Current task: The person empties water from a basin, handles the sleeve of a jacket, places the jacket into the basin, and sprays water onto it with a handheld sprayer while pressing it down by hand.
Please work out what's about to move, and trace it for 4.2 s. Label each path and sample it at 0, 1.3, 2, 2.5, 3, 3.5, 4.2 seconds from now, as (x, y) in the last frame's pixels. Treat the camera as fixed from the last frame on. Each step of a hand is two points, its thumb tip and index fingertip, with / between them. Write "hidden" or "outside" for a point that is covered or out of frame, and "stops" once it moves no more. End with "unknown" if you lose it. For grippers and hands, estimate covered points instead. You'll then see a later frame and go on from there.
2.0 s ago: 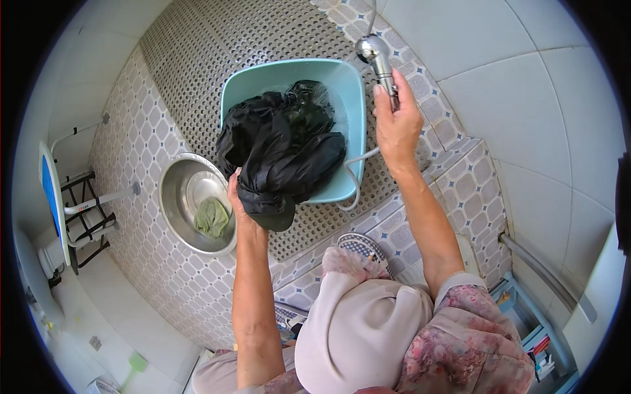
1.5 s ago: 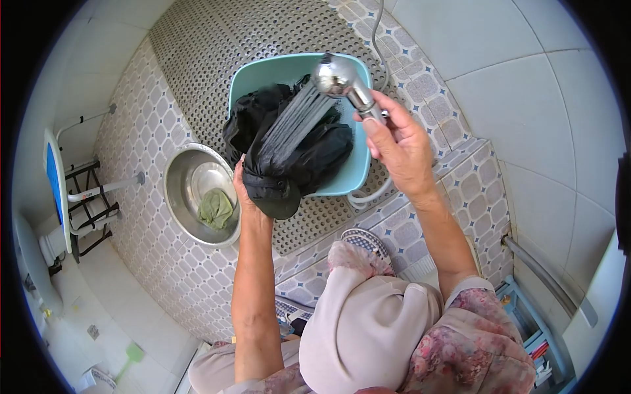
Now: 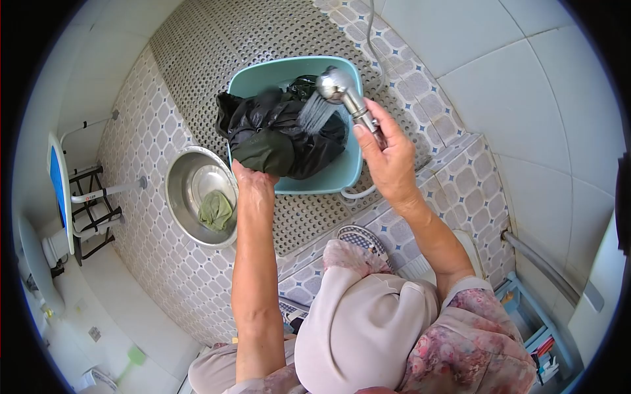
black jacket: (281, 133) (289, 114) (291, 117) (295, 126) (248, 153) (192, 192) (292, 131)
chrome handheld sprayer: (345, 96) (385, 66) (415, 74) (411, 75) (428, 72) (426, 68) (400, 56)
left hand: (242, 138)/(255, 126) (254, 115)/(272, 115) (284, 147)/(235, 135) (275, 136)/(261, 123) (175, 164)/(176, 153) (114, 266)/(50, 219) (246, 131)/(232, 131)
right hand: (357, 130)/(367, 104) (384, 103)/(400, 80) (413, 106)/(426, 88) (410, 107)/(421, 88) (425, 106)/(436, 87) (424, 106)/(433, 84) (403, 97)/(409, 73)

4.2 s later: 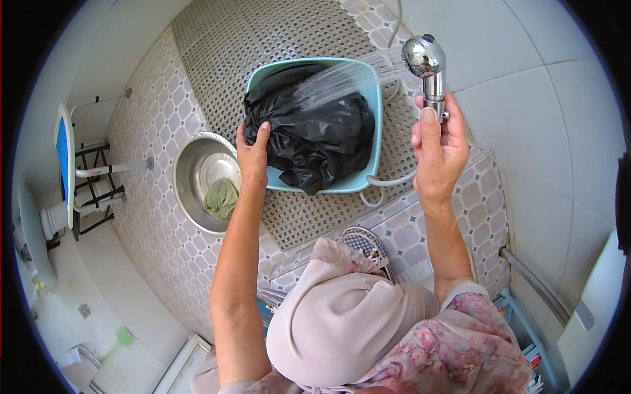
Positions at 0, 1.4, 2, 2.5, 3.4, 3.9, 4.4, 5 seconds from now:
black jacket: (311, 128) (296, 128) (298, 131) (298, 128) (296, 129) (295, 130) (275, 138) (291, 128)
chrome handheld sprayer: (430, 71) (371, 81) (401, 74) (425, 79) (419, 71) (386, 77) (403, 76) (437, 73)
left hand: (266, 123)/(251, 122) (242, 140)/(242, 139) (253, 138)/(248, 130) (284, 142)/(266, 137) (247, 159)/(244, 143) (208, 129)/(211, 130) (159, 173)/(169, 162) (238, 152)/(228, 133)
right hand: (429, 110)/(436, 88) (376, 120)/(388, 92) (407, 123)/(412, 90) (424, 118)/(434, 95) (421, 112)/(427, 87) (391, 120)/(401, 90) (409, 118)/(413, 90) (435, 110)/(439, 89)

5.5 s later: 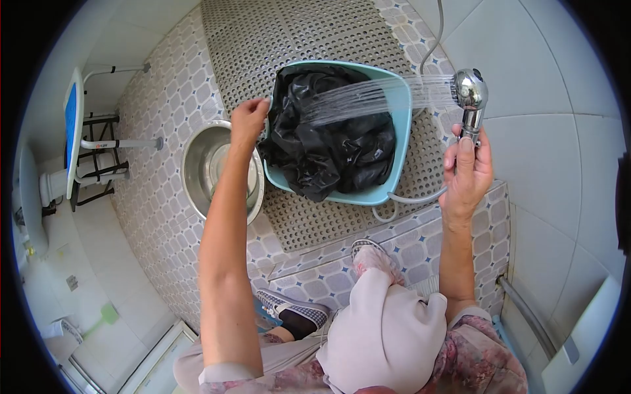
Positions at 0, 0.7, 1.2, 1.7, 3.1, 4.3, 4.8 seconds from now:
black jacket: (327, 131) (321, 132) (275, 89) (330, 126) (333, 124) (333, 138) (340, 146)
chrome handheld sprayer: (471, 102) (494, 116) (503, 107) (499, 107) (497, 109) (475, 115) (489, 115)
left hand: (267, 101)/(266, 103) (208, 56)/(215, 56) unknown
right hand: (465, 140)/(469, 119) (485, 152)/(490, 131) (494, 145)/(498, 124) (489, 146)/(498, 123) (489, 144)/(496, 125) (473, 147)/(478, 131) (480, 149)/(486, 132)

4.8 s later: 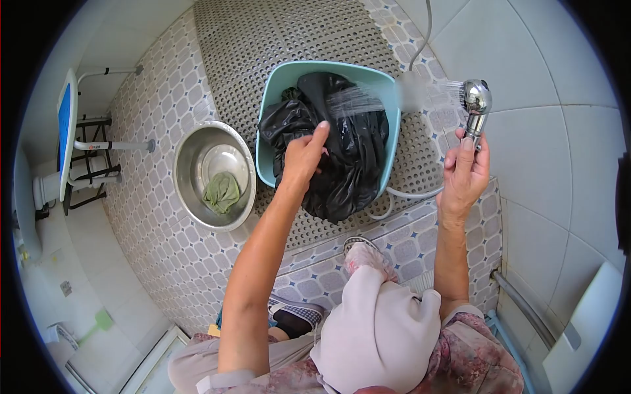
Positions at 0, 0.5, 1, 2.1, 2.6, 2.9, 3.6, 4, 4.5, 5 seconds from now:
black jacket: (330, 143) (325, 143) (328, 144) (317, 134) (318, 147) (312, 143) (308, 144) (316, 137) stops
chrome handheld sprayer: (476, 108) (459, 97) (466, 103) (488, 107) (453, 98) (470, 107) (461, 105) (464, 96) (462, 102) (449, 103)
left hand: (325, 125)/(324, 145) (332, 160)/(322, 154) (299, 106)/(307, 114) (305, 152)/(303, 153) (375, 207)/(358, 208) (362, 204)/(337, 204) (355, 184)/(320, 193) (311, 74)/(289, 77) (325, 163)/(296, 147) (261, 66)/(260, 61)
right hand: (468, 141)/(473, 125) (452, 128)/(462, 112) (462, 132)/(464, 120) (481, 135)/(479, 123) (451, 132)/(459, 114) (465, 141)/(470, 123) (457, 142)/(463, 121) (456, 131)/(461, 114) (454, 135)/(459, 118) (446, 141)/(453, 119)

